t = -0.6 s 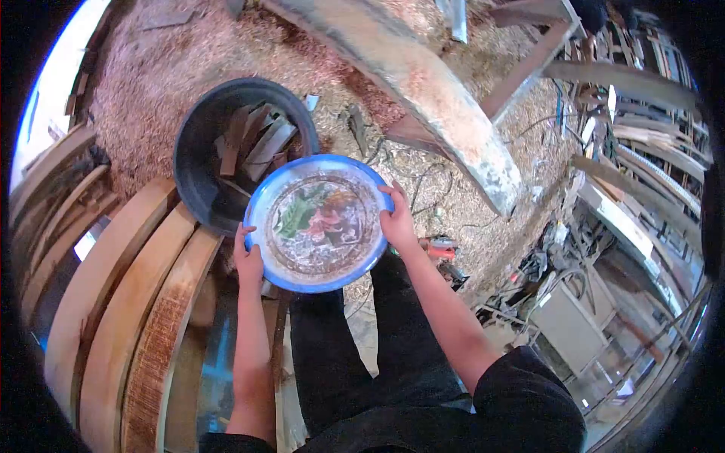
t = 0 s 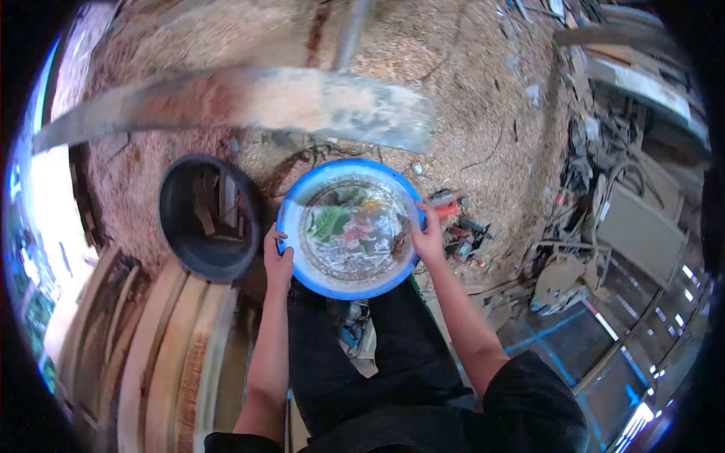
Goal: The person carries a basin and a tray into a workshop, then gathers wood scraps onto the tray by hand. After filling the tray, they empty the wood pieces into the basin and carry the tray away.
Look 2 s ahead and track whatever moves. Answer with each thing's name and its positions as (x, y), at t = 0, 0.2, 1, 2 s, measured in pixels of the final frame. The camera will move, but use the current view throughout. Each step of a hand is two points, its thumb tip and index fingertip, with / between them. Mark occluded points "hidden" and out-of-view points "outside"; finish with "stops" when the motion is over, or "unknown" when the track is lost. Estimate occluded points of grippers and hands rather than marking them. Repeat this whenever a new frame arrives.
round blue-rimmed floral tray: (351, 229) (397, 219) (546, 150) (524, 39)
left hand: (288, 250)/(284, 237) (331, 227)/(328, 215) (522, 110)/(520, 109) (481, 34)/(480, 36)
right hand: (415, 224)/(417, 203) (451, 221)/(458, 207) (565, 203)/(568, 195) (558, 51)/(554, 47)

